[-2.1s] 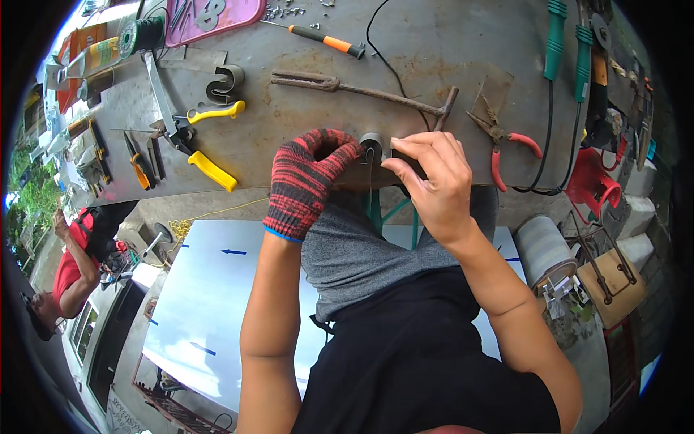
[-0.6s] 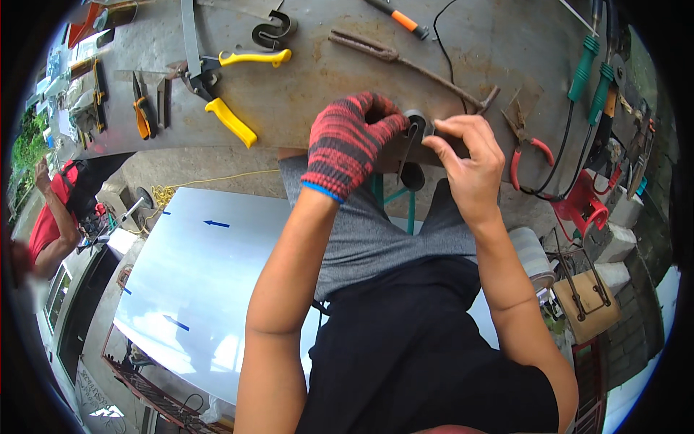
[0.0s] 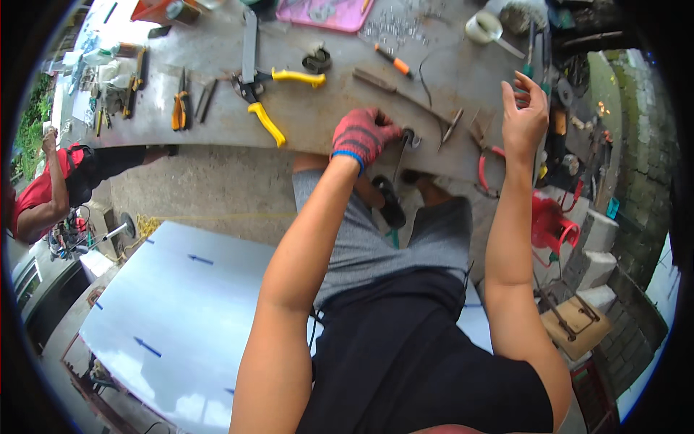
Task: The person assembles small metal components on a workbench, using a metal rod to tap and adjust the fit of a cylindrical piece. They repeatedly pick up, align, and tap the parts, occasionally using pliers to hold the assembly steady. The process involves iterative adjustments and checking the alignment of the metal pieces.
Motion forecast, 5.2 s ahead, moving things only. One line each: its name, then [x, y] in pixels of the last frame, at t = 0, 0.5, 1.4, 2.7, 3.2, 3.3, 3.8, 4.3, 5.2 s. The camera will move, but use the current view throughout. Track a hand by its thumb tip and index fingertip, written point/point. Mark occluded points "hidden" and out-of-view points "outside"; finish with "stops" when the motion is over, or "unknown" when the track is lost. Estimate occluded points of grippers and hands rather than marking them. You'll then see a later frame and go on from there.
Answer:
curved sheet-metal piece: [408, 143] [409, 127] [408, 120] [402, 127] [404, 129] stops
thin flat applicator stick: [507, 47] [489, 36] [482, 30] [485, 29] [469, 98] [457, 134] [431, 151] [421, 146] [418, 140]
left hand: [399, 133]/[387, 129] [403, 125]/[392, 115] [403, 120]/[390, 111] [392, 119]/[379, 118] [395, 121]/[382, 118] [397, 121]/[383, 119] stops
right hand: [501, 86]/[514, 76] [510, 53]/[509, 37] [494, 42]/[494, 30] [502, 33]/[503, 30] [501, 106]/[503, 101] [481, 140]/[483, 133] [444, 158]/[447, 153] [433, 149]/[436, 144] [434, 141]/[436, 136]

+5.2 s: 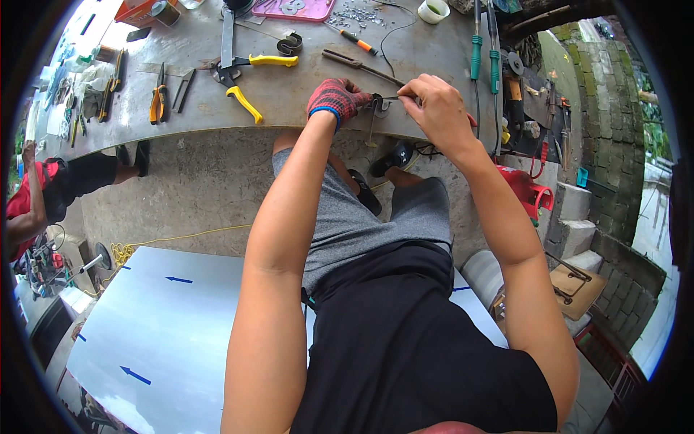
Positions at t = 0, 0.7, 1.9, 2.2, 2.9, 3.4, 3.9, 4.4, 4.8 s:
curved sheet-metal piece: [378, 105] [378, 105] [346, 117] [344, 120] [341, 122] [357, 119] [376, 105] [383, 100] [386, 100]
thin flat applicator stick: [391, 98] [395, 98] [454, 20] stops
wooden-handled soldering iron: [552, 98] [552, 98] [552, 98] [551, 100] [550, 104] [573, 107] [465, 114] [417, 128] [415, 124]
left hand: [371, 98]/[357, 99] [370, 99]/[356, 99] [336, 108]/[328, 110] [333, 112]/[325, 113] [332, 116]/[322, 114] [346, 110]/[336, 114] [369, 98]/[355, 99] [374, 96]/[359, 93] [377, 91]/[361, 98]
right hand: [406, 99]/[406, 95] [409, 99]/[409, 96] [482, 27]/[487, 20] [554, 87]/[558, 86] [544, 121]/[550, 123] [567, 114]/[573, 116] [480, 159]/[488, 123] [441, 161]/[438, 126] [442, 155]/[436, 121]

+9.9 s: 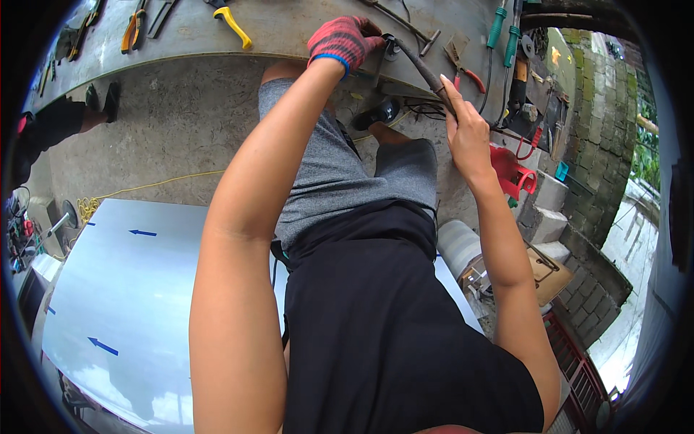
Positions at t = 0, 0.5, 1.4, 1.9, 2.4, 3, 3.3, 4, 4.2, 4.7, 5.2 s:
curved sheet-metal piece: [389, 47] [388, 48] [388, 47] [387, 48] [376, 53] [361, 58] [350, 59] [342, 61] stops
wooden-handled soldering iron: [427, 74] [426, 76] [428, 75] [450, 77] [526, 97] [565, 119] [558, 110] [547, 94] stops
left hand: [383, 41]/[374, 32] [384, 48]/[372, 38] [382, 48]/[373, 39] [380, 50]/[373, 41] [369, 58]/[363, 48] [343, 64]/[342, 51] [332, 68]/[332, 53] [323, 74]/[324, 60] stops
right hand: [450, 111]/[446, 76] [448, 113]/[445, 77] [451, 115]/[449, 80] [464, 115]/[474, 81] [513, 122]/[528, 110] [554, 125]/[561, 125] [552, 116]/[559, 118] [544, 104]/[551, 104] [543, 104]/[551, 104] [540, 103]/[548, 104] [541, 101]/[553, 107]

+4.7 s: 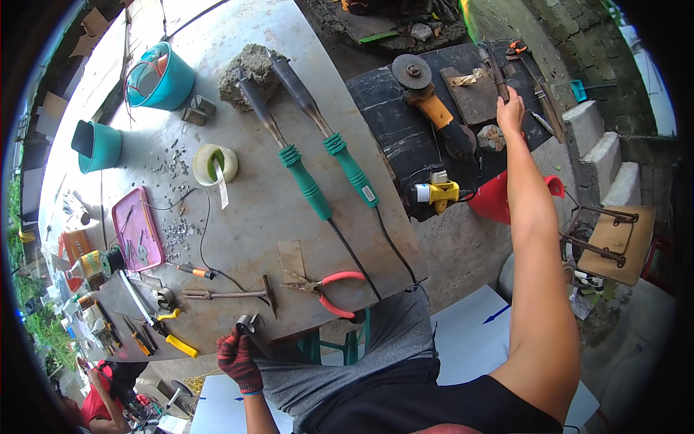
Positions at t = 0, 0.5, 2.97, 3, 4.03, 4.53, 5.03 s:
curved sheet-metal piece: [249, 325] [250, 323] [235, 347] [235, 347] [241, 396] [240, 412] [237, 417]
wooden-handled soldering iron: [496, 73] [495, 71] [499, 107] stops
left hand: [247, 338]/[239, 331] [246, 336]/[239, 328] [219, 365]/[207, 348] [229, 352]/[216, 337] [236, 392]/[227, 403] [251, 420]/[211, 404] [246, 427]/[221, 405]
right hand: [499, 96]/[507, 85] [497, 93]/[515, 84] outside outside [268, 398]/[268, 389] [265, 412]/[265, 404] [258, 419]/[258, 412]

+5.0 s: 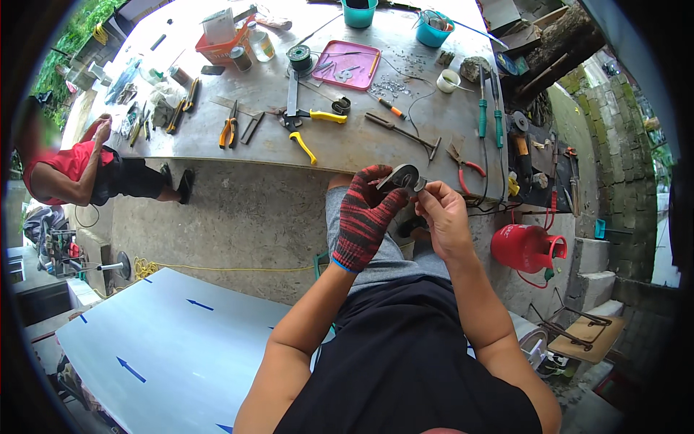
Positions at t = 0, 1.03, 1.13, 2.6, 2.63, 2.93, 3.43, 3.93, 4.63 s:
curved sheet-metal piece: [403, 179] [385, 167] [376, 170] [347, 175] [342, 176] [327, 170] [347, 162] [377, 177] [396, 182]
left hand: [402, 195]/[387, 167] [391, 178]/[375, 155] [386, 181]/[366, 154] [365, 184]/[348, 165] [362, 184]/[344, 165] [345, 174]/[329, 157] [359, 178]/[333, 148] [381, 191]/[363, 163] [394, 198]/[385, 161]
right hand: [419, 193]/[418, 190] [418, 188]/[418, 183] [424, 190]/[423, 184] [443, 160]/[448, 132] [446, 149]/[452, 116] [460, 128]/[482, 79] [412, 189]/[410, 160] [408, 197]/[401, 181] [404, 198]/[411, 185]

